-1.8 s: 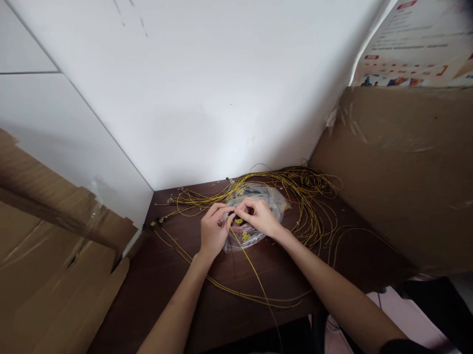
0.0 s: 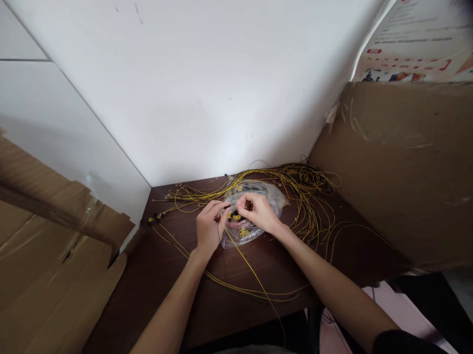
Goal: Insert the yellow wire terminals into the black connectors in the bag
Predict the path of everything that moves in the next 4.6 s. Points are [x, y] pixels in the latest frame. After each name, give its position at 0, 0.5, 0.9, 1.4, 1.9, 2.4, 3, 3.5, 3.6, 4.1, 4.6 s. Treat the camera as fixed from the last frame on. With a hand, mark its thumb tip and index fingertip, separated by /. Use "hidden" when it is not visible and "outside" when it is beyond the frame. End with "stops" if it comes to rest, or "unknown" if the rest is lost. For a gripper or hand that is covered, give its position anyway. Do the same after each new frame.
long yellow wire: [245, 260] [249, 258] [247, 261] [242, 262] [250, 259] [254, 259] [256, 258] [246, 258] [242, 259] [230, 257] [231, 259]
small black connector: [227, 206] [229, 207] [230, 208] [225, 205] [229, 207] [230, 209] [230, 209] [224, 205] [222, 204] [213, 199] [215, 200]
left hand: [230, 210]/[233, 205] [233, 211]/[234, 206] [233, 211]/[235, 207] [228, 208]/[230, 204] [232, 211]/[233, 206] [233, 212]/[235, 208] [233, 212]/[235, 208] [226, 208]/[229, 203] [225, 207]/[226, 202] [216, 202]/[215, 197] [218, 203]/[216, 198]
right hand: [239, 208]/[239, 210] [238, 208]/[238, 211] [239, 209]/[240, 212] [239, 205]/[241, 209] [238, 207]/[239, 211] [237, 208]/[239, 213] [238, 208]/[239, 212] [239, 204]/[240, 208] [242, 202]/[241, 205] [244, 204]/[244, 202] [253, 194]/[245, 194]

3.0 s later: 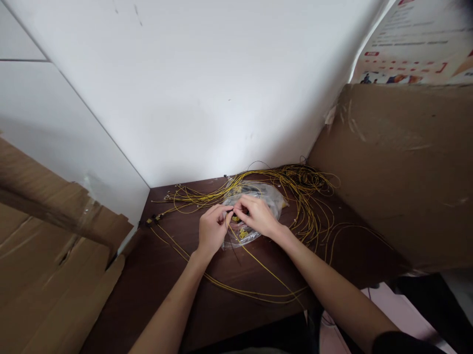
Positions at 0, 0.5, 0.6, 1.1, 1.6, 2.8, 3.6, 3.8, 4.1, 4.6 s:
long yellow wire: [256, 260] [245, 260] [241, 260] [229, 259] [230, 261] [232, 265] stops
small black connector: [229, 210] [223, 206] [221, 205] [212, 200] [214, 201] [226, 209] [227, 210] [228, 209] [229, 209] [226, 207]
left hand: [232, 213]/[234, 209] [226, 209]/[228, 204] [224, 208]/[226, 203] [216, 203]/[214, 198] [217, 204]/[215, 199] [229, 212]/[232, 209] [230, 212]/[233, 209] [230, 212]/[233, 209] [231, 212]/[235, 209] [228, 210]/[233, 205]
right hand: [237, 209]/[238, 213] [238, 205]/[239, 209] [241, 203]/[240, 206] [243, 205]/[243, 203] [252, 195]/[244, 195] [263, 185]/[267, 175] [273, 178]/[273, 175] [286, 177]/[286, 174] [256, 190]/[251, 190] [234, 210]/[236, 214]

